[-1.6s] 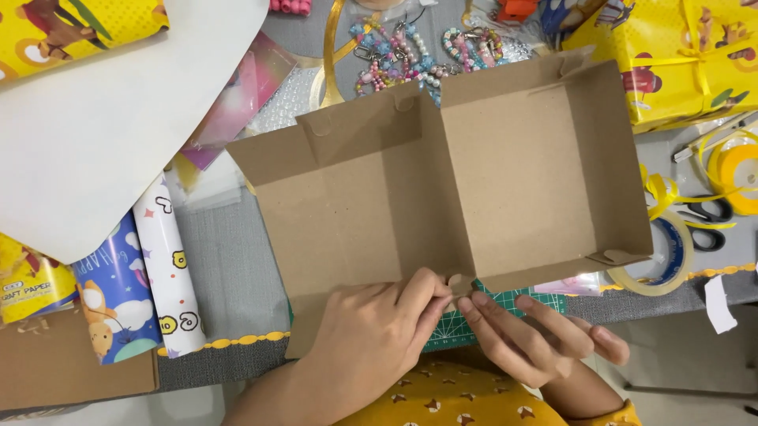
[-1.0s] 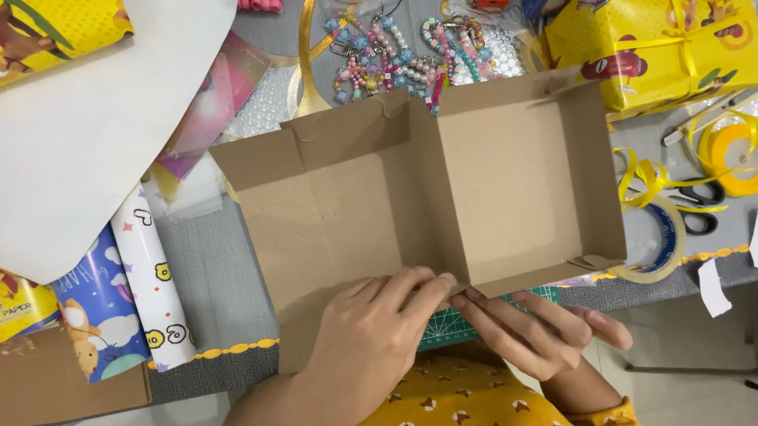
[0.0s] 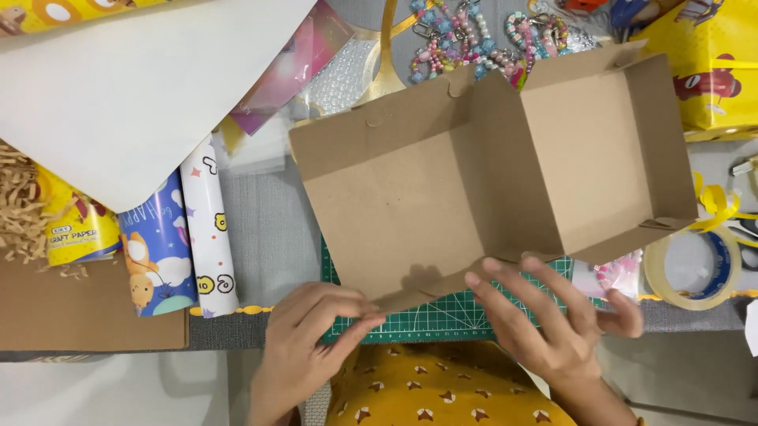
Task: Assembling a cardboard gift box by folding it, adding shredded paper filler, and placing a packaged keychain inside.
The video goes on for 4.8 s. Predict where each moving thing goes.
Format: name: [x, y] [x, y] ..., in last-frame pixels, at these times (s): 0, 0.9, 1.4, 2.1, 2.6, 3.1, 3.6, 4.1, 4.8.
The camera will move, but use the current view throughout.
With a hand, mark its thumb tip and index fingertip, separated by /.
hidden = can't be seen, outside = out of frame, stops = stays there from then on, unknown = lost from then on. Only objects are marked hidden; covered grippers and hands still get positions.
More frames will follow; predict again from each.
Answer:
brown cardboard gift box: [491, 183] [521, 176] [525, 168] [532, 167] [530, 172] [541, 186] [548, 190] [550, 199] [544, 202]
left hand: [383, 321]/[370, 315] [431, 293]/[438, 289] [433, 295]/[417, 273] [450, 290]/[440, 289] [391, 297]/[378, 301] [403, 294]/[392, 288] [454, 296]/[439, 295] [454, 295]/[441, 297] [426, 299]/[440, 301]
right hand: [483, 278]/[474, 277] [493, 285]/[457, 271] [476, 268]/[470, 273] [487, 301]/[477, 281] [466, 288]/[469, 286] [467, 300]/[472, 309] [468, 312]/[463, 325] [463, 323]/[457, 335] [465, 316]/[466, 338]

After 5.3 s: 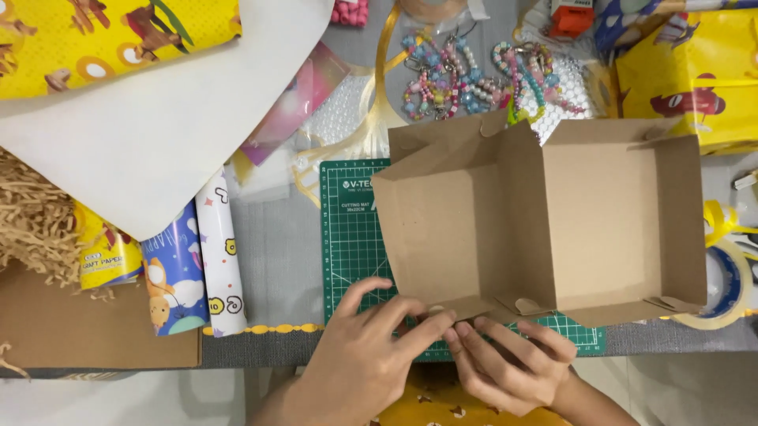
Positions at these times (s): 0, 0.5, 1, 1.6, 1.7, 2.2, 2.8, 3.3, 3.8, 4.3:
brown cardboard gift box: [539, 219] [534, 208] [433, 238] [407, 219] [402, 214] [384, 215] [392, 212] [384, 205] [385, 210] [373, 224]
left hand: [409, 321]/[447, 314] [430, 318]/[438, 322] [276, 270]/[311, 268] [298, 303]/[328, 279] [293, 307]/[324, 283] [369, 337]/[369, 338] [355, 341]/[403, 316] [386, 277]/[384, 288] [346, 274]/[348, 281] [503, 293]/[498, 275]
right hand: [454, 336]/[453, 348] [448, 319]/[451, 312] [469, 353]/[466, 375] [529, 277]/[532, 263] [541, 259]/[535, 254] [443, 315]/[446, 304] [508, 298]/[508, 294] [518, 296]/[501, 300] [540, 284]/[530, 289] [512, 291]/[504, 296]

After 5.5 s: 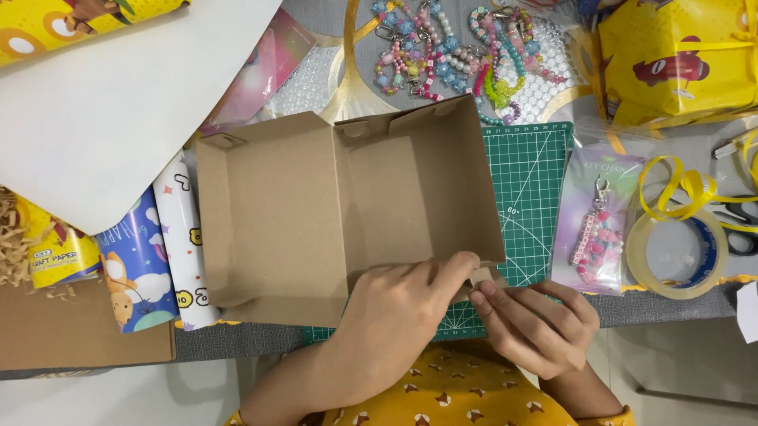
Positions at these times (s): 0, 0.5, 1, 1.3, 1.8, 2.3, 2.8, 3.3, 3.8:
brown cardboard gift box: [349, 213] [354, 219] [352, 214] [354, 218] [350, 222] [355, 222] [357, 221] [360, 221] [397, 216]
left hand: [444, 276]/[465, 268] [480, 274]/[472, 270] [417, 341]/[399, 296] [323, 300]/[341, 302] [363, 298]/[374, 300] [370, 305]/[380, 298] [367, 302]/[382, 299] [378, 306]/[387, 297] [352, 322]/[352, 306]
right hand: [479, 289]/[481, 303] [495, 288]/[495, 283] [502, 265]/[490, 271] [436, 294]/[443, 299] [400, 317]/[407, 322] [402, 320]/[409, 335] [400, 311]/[408, 323] [402, 298]/[415, 285] [442, 267]/[452, 278]

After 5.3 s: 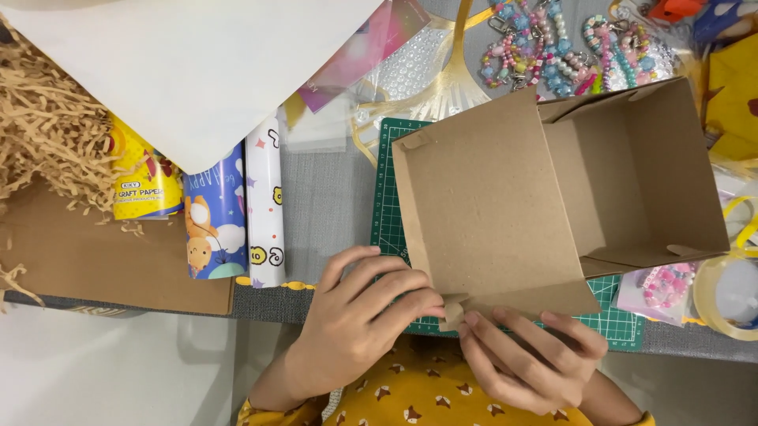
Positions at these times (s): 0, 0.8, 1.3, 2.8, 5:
brown cardboard gift box: [557, 201] [561, 202] [562, 202] [480, 222] [480, 222]
left hand: [445, 299]/[432, 305] [446, 305]/[455, 286] [440, 308]/[465, 292] [390, 334]/[377, 307] [15, 276]/outside
right hand: [470, 325]/[465, 337] [463, 319]/[478, 338] [467, 324]/[479, 343] [682, 341]/[679, 364] unknown

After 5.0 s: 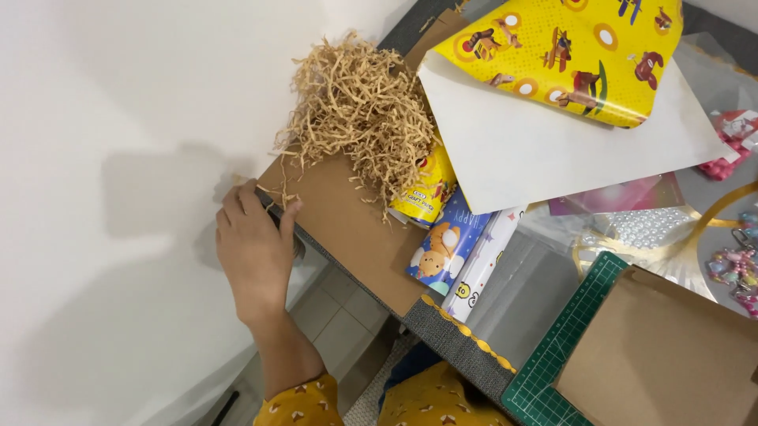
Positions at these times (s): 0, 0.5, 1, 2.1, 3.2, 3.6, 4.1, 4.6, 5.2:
black-handled scissors: hidden hidden hidden [425, 106] [426, 79] [393, 130] [564, 273] outside outside
handful of shredded paper filler: hidden hidden [317, 76] [320, 60] [258, 39] [280, 52] [366, 84] [615, 311] [619, 411]
left hand: [300, 201]/[253, 182] [294, 168]/[293, 163] [288, 101]/[296, 75] [308, 30]/[307, 42] outside outside [329, 16]/[336, 16] [629, 261]/[600, 263] [598, 380]/[583, 389]

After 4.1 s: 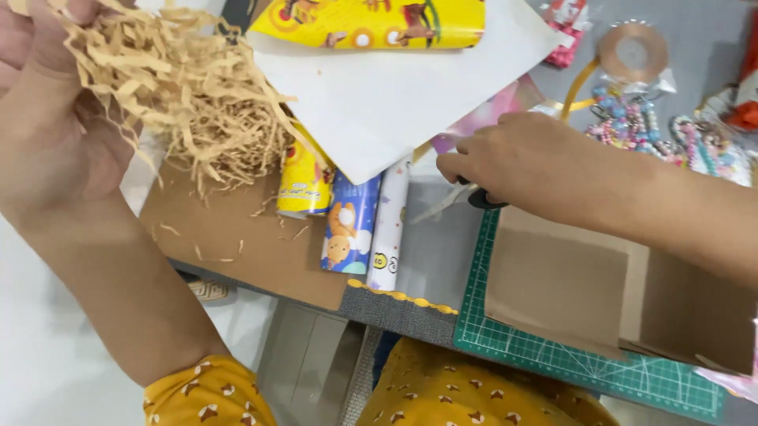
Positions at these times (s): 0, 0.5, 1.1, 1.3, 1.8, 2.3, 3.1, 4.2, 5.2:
brown cardboard gift box: [622, 290] [622, 290] [622, 290] [622, 290] [618, 242] [646, 233] stops
black-handled scissors: [471, 195] outside outside outside stops
handful of shredded paper filler: [166, 77] [495, 213] [540, 301] [526, 316] [551, 323] [613, 300] [622, 295] [622, 314] [601, 293]
left hand: [60, 9]/[81, 9] [480, 161]/[468, 174] [507, 283]/[500, 296] [493, 306]/[483, 323] [526, 323]/[517, 331] [628, 317]/[644, 264] [596, 304]/[611, 275] [566, 319]/[585, 298] [574, 338]/[580, 329]
right hand: [498, 173]/[476, 175] outside outside [750, 321]/[736, 320] [607, 374]/[591, 351] [629, 331]/[637, 292] [660, 319]/[652, 296] [657, 315]/[648, 265] [652, 303]/[637, 270]

